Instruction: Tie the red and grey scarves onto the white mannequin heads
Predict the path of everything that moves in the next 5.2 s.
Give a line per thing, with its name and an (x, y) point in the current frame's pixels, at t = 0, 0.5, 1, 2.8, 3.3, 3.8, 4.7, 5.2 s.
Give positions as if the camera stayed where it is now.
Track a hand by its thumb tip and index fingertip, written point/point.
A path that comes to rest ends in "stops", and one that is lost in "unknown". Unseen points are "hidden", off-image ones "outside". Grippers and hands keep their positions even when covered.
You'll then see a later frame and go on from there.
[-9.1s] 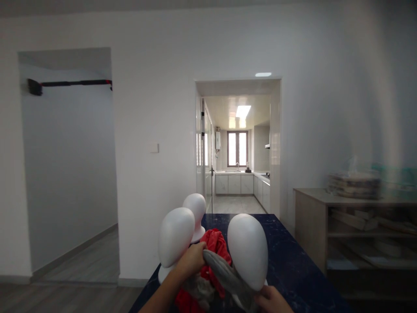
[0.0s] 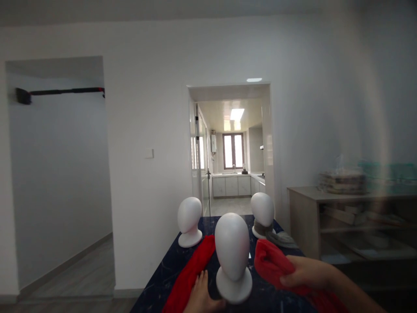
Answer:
red scarf: hidden (259, 287) (273, 304) (220, 281) (219, 283) (217, 285) (219, 290) (218, 291)
left hand: (221, 307)/(207, 273) (250, 272)/(251, 265) (247, 256)/(251, 245) unknown

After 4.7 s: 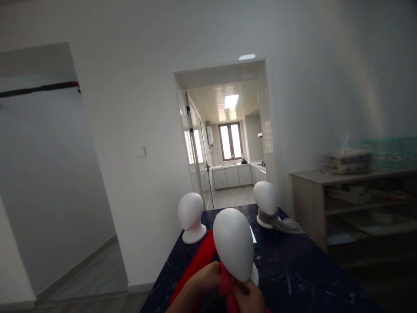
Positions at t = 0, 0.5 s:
right hand: (232, 283)/(233, 279) (226, 295)/(224, 280)

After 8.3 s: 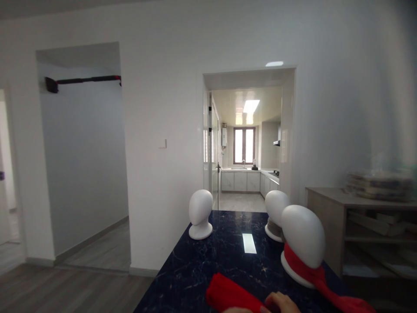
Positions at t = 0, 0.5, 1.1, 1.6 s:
red scarf: (224, 275) (249, 302) (251, 263) (246, 266)

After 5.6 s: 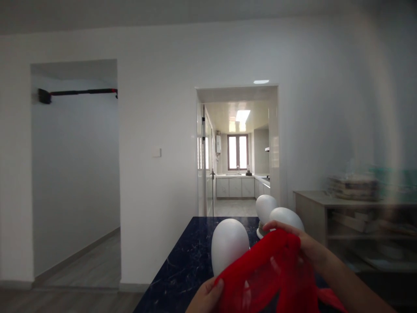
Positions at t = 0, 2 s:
red scarf: (267, 270) (260, 292)
left hand: (223, 279)/(237, 282) (205, 283)/(225, 296)
right hand: (280, 247)/(265, 230) (271, 266)/(261, 262)

